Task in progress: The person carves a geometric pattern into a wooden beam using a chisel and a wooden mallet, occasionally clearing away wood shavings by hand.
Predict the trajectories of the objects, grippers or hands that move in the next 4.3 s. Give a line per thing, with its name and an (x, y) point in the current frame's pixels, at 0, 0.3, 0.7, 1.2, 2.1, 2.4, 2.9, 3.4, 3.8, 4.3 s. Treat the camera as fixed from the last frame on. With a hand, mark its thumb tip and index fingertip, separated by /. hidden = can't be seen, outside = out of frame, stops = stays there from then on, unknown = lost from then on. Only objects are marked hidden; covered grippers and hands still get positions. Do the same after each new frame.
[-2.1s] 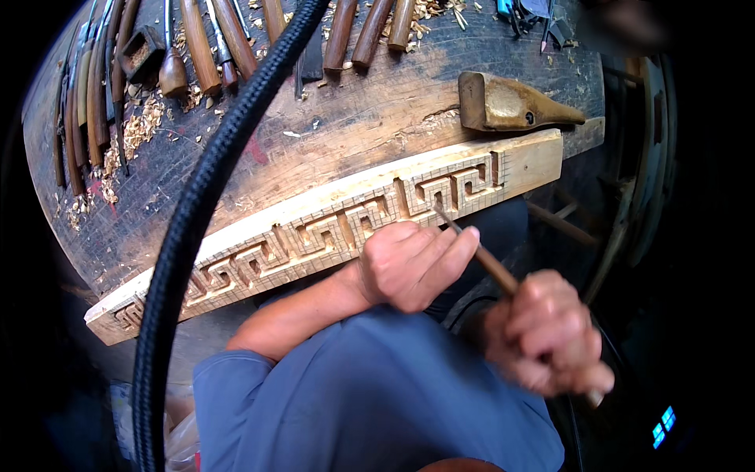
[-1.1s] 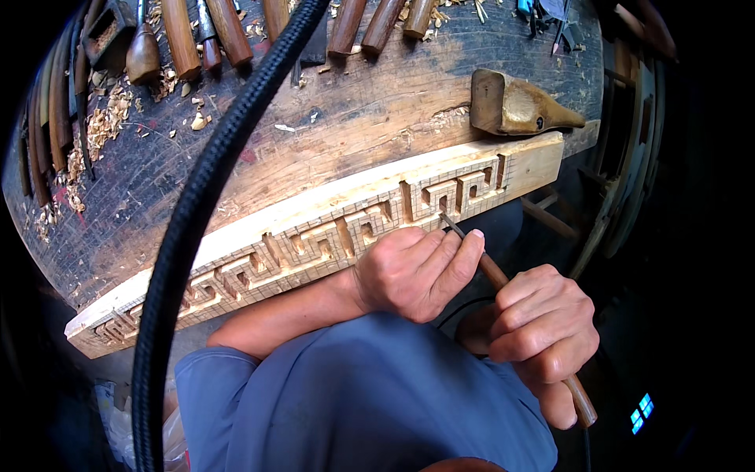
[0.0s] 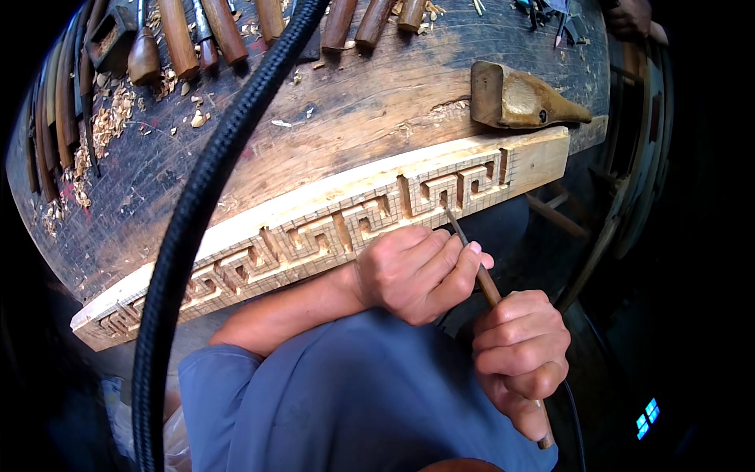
narrow chisel with wooden handle: (494, 299) (496, 295) (491, 285) (493, 266) (550, 290) (552, 292) (519, 268) (541, 237) (540, 227) (513, 281)
left hand: (479, 261)/(474, 248) (477, 257)/(470, 247) (476, 253)/(468, 240) (475, 245)/(470, 229) (458, 262)/(479, 251) (450, 253)/(471, 240) (465, 230)/(496, 212) (481, 220)/(508, 200) (480, 217)/(504, 191) (467, 235)/(498, 226)
right hand: (530, 449)/(505, 374) (529, 453)/(516, 369) (525, 453)/(507, 364) (549, 392)/(519, 342) (608, 398)/(558, 357) (589, 391)/(545, 347) (576, 388)/(535, 334) (640, 313)/(586, 281) (642, 290)/(583, 272) (555, 416)/(519, 354)

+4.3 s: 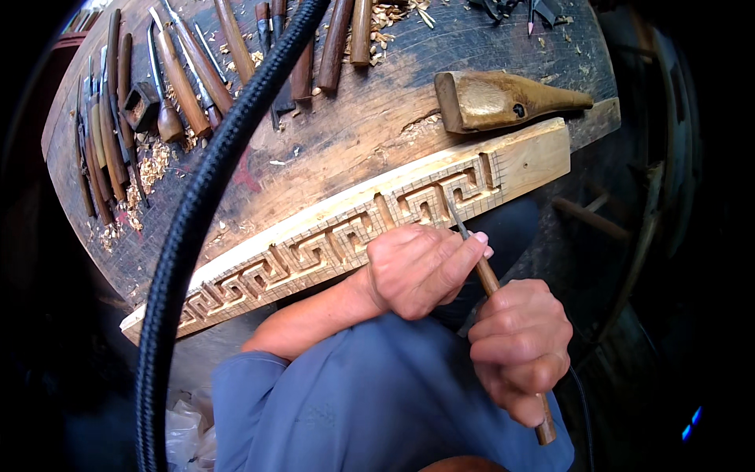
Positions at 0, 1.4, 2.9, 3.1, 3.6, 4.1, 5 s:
narrow chisel with wooden handle: (492, 287) (495, 258) (475, 313) (474, 310) (514, 300) (499, 290) (501, 279)
left hand: (460, 244)/(482, 233) (453, 233)/(478, 211) (440, 268)/(462, 251) (438, 259)/(456, 238) (470, 244)/(493, 223) (472, 243)/(483, 220) (476, 233)/(483, 212)
right hand: (525, 435)/(497, 363) (574, 381)/(515, 331) (511, 435)/(486, 376) (490, 437)/(481, 374) (527, 424)/(516, 368) (516, 446)/(501, 365) (528, 437)/(508, 358)

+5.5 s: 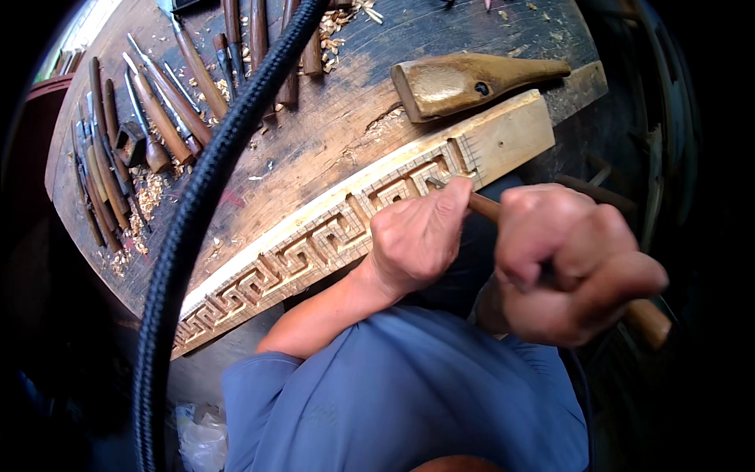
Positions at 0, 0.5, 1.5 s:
narrow chisel with wooden handle: (495, 212) (509, 260) (524, 225)
left hand: (457, 202)/(461, 179) (450, 214)/(473, 193) (452, 200)/(472, 175)
right hand: (593, 344)/(536, 303) (603, 385)/(543, 329) (657, 282)/(583, 278)

